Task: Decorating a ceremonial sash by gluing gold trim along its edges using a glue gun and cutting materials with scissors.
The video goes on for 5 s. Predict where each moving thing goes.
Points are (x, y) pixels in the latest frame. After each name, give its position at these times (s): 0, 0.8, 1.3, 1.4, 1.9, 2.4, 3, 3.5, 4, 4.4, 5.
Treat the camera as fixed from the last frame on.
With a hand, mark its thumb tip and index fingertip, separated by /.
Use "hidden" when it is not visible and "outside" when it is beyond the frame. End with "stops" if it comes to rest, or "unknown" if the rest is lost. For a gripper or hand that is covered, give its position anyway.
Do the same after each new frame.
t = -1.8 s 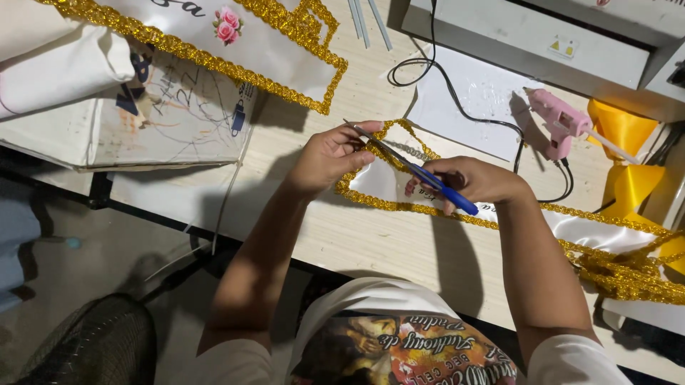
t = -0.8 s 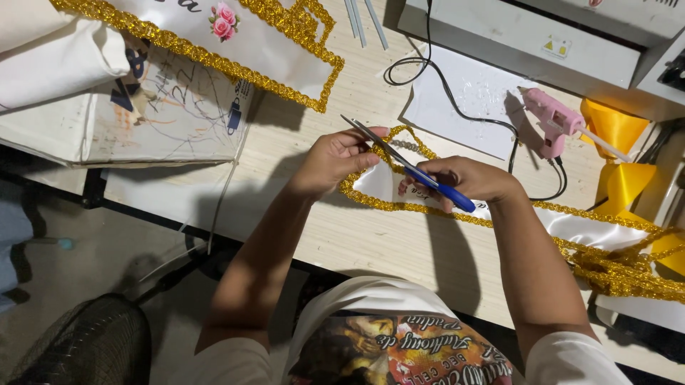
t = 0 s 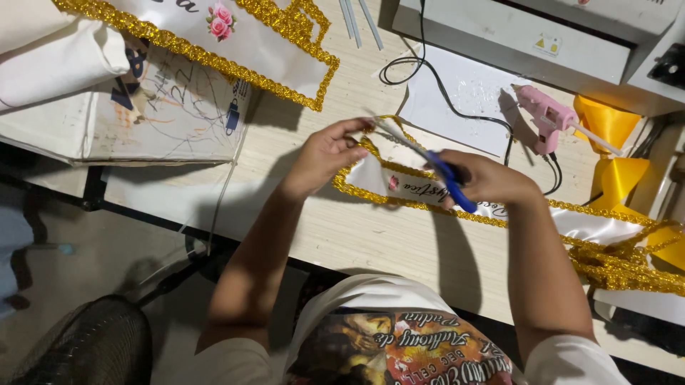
blue-handled scissors: (428, 158) (485, 235) (469, 239) stops
white Rosa Mystica sash with gold edging: (487, 210) (515, 208) (529, 222) (559, 238) (536, 235) (542, 237) (524, 227) (511, 96) (528, 200) (496, 200) (504, 206)
long strand of gold trim: (405, 130) (480, 164) (482, 171) (480, 174) (523, 188) stops
left hand: (364, 154)/(371, 124) (395, 107)/(396, 61) (420, 137)/(428, 87) (434, 151)/(448, 100) (399, 158)/(402, 130) (392, 155)/(386, 152) (422, 134)/(419, 108) (431, 138)/(432, 132) (364, 145)/(365, 139) (343, 139)/(335, 130) (407, 150)/(413, 136)
right hand: (443, 217)/(422, 176) (490, 254)/(493, 234) (477, 228)/(483, 215) (472, 189)/(481, 170) (440, 132)/(431, 135) (436, 128)/(436, 134) (463, 48)/(469, 42) outside outside outside (478, 154)/(476, 141)

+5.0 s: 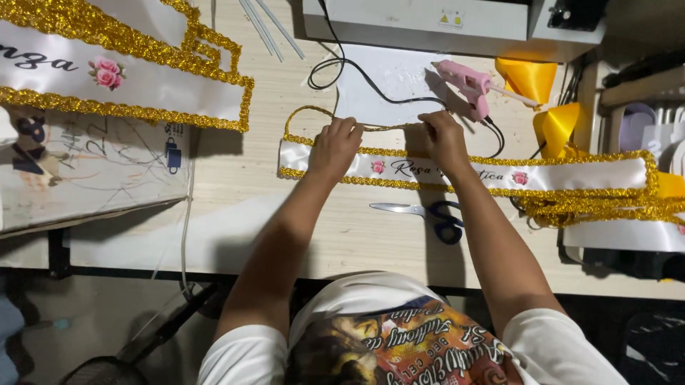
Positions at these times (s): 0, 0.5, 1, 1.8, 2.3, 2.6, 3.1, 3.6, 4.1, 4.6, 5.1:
white Rosa Mystica sash with gold edging: (466, 174) (466, 174) (452, 173) (452, 170) (461, 167) (446, 170) (448, 159) stops
long strand of gold trim: (407, 126) (407, 126) (407, 126) (407, 126) (348, 148) (420, 189) (387, 254) (437, 228) stops
left hand: (358, 143)/(359, 127) (361, 146)/(361, 134) (355, 191)/(355, 179) (363, 170)/(368, 164) (371, 203)/(370, 203) (374, 248)/(377, 243) (370, 258)/(373, 250) (358, 210)/(361, 204) (328, 180)/(323, 164) (319, 162)/(312, 151) (317, 149)/(314, 134)
right hand: (428, 129)/(422, 117) (426, 151)/(416, 145) (382, 171)/(370, 166) (390, 149)/(388, 135) (393, 139)/(381, 123) (352, 165)/(336, 150) (352, 164)/(347, 149) (353, 173)/(348, 154) (370, 201)/(369, 193) (389, 158)/(383, 149) (341, 158)/(330, 137)

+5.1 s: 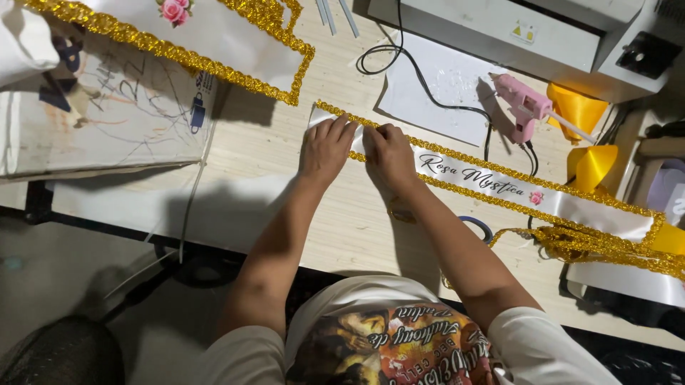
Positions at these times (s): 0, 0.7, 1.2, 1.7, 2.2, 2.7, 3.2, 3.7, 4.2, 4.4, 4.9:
pink hot glue gun: (526, 101) (521, 95) (506, 86) (424, 103) (405, 101) (395, 97) (389, 98) stops
right hand: (374, 152)/(368, 127) (511, 113)/(526, 106) (493, 110)/(511, 88) (427, 129)/(426, 126) (410, 125)/(411, 119) (403, 122)/(406, 114) (398, 121)/(405, 113) (393, 120)/(402, 115) stops

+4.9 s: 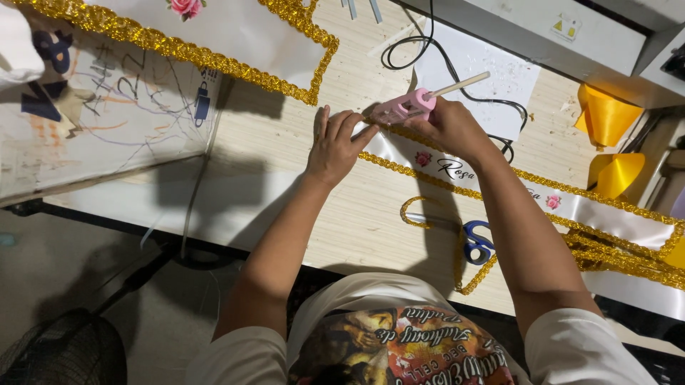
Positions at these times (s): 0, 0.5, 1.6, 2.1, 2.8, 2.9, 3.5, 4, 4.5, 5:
pink hot glue gun: (407, 107) (411, 109) (423, 115) (528, 91) (532, 89) (538, 83) (549, 82) stops
left hand: (360, 135)/(376, 126) (359, 135)/(377, 125) (360, 136)/(377, 127) (361, 135)/(370, 122) (367, 143)/(372, 123) (366, 144)/(372, 123) (368, 142)/(373, 122) stops
right hand: (408, 125)/(420, 120) (413, 128)/(424, 118) (423, 132)/(436, 122) (517, 111)/(523, 98) (530, 109)/(540, 103) (532, 106)/(541, 100) (390, 160)/(389, 145) (383, 157)/(384, 132) (384, 157)/(383, 132) (391, 157)/(387, 132)

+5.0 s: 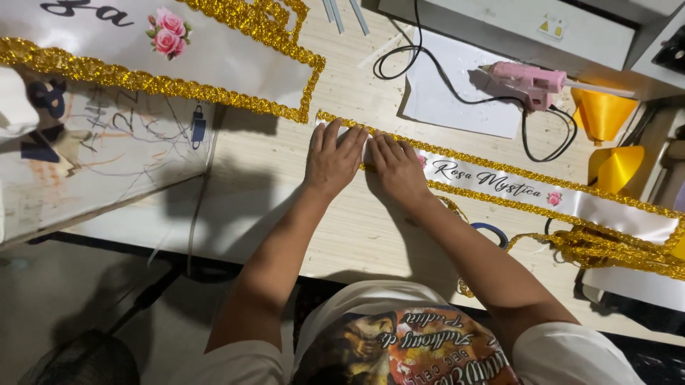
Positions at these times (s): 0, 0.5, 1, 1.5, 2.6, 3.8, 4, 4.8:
right hand: (381, 161)/(376, 136) (400, 148)/(395, 139) (372, 158)/(370, 144) (370, 161)/(367, 141) (384, 165)/(382, 153) (381, 153)/(375, 130) (376, 153)/(371, 130) (370, 148)/(366, 131)

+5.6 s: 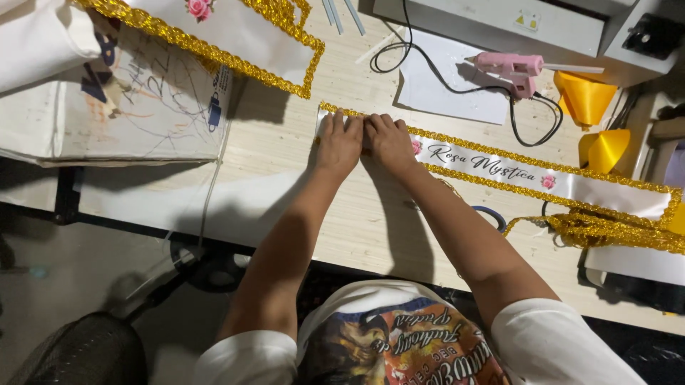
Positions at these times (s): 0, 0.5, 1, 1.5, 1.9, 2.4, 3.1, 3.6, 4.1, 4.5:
white Rosa Mystica sash with gold edging: (484, 165) (484, 165) (486, 171) (480, 173) (472, 156) stops
pink hot glue gun: (512, 66) (512, 66) (512, 66) (512, 66) (512, 66) (512, 66) (510, 69) (438, 44) (309, 103) (306, 104)
long strand of gold trim: (512, 224) (512, 224) (512, 224) (512, 224) (512, 224) (459, 236) (417, 238) (404, 209) stops
left hand: (355, 138)/(358, 117) (356, 134)/(358, 119) (354, 134)/(357, 126) (323, 126)/(315, 124) (356, 156)/(355, 151) (418, 191)/(420, 185) (364, 190)/(365, 184) (335, 168)/(329, 165) stops
right hand: (370, 143)/(367, 122) (371, 152)/(369, 118) (397, 130)/(395, 124) (400, 134)/(402, 134) (462, 138)/(464, 129) (495, 199)/(493, 188) (507, 93)/(532, 70) (451, 65)/(449, 55) (329, 114)/(333, 104) (327, 115)/(332, 104)

